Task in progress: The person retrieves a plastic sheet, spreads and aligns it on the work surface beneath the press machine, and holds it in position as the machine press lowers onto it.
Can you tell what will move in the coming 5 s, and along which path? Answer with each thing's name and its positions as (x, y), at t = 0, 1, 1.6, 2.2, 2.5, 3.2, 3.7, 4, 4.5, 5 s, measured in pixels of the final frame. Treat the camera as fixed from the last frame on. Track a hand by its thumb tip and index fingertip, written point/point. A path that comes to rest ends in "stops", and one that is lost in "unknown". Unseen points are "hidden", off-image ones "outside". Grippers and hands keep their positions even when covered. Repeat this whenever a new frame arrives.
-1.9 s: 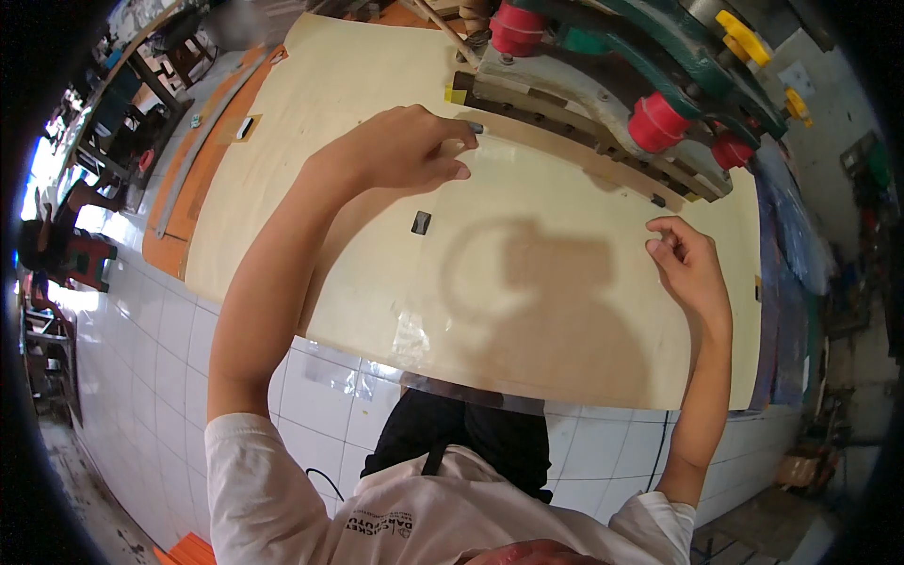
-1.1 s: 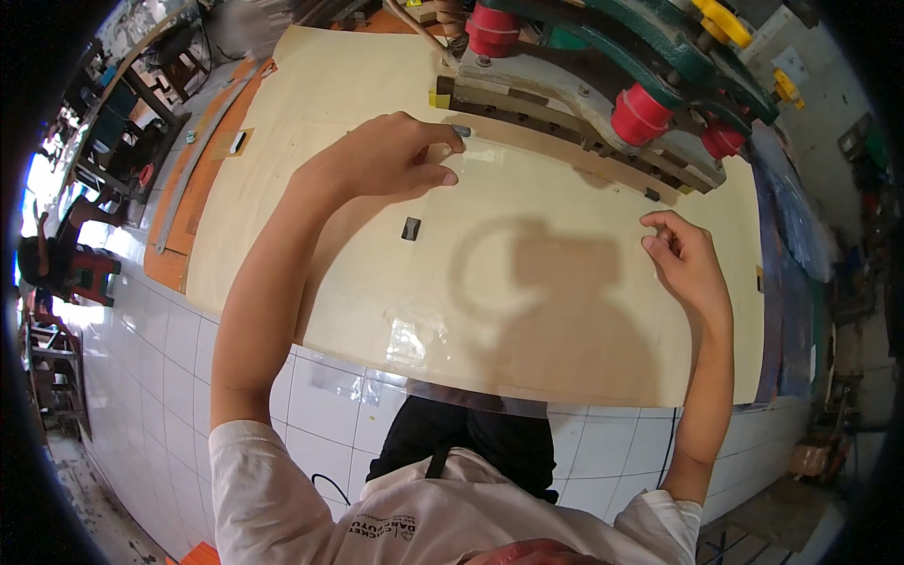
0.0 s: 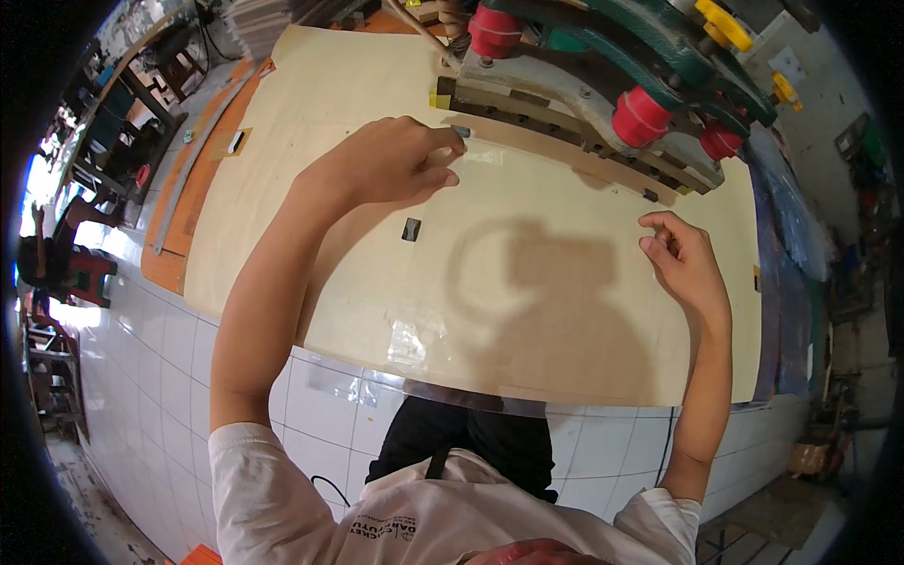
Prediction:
left hand: (452, 178)/(454, 151) (455, 189)/(452, 155) (458, 187)/(452, 155) (460, 189)/(456, 153) (460, 188)/(454, 157) (455, 192)/(438, 174) (455, 216)/(453, 177) (455, 214)/(466, 170) (456, 208)/(467, 161) (448, 209)/(469, 165)

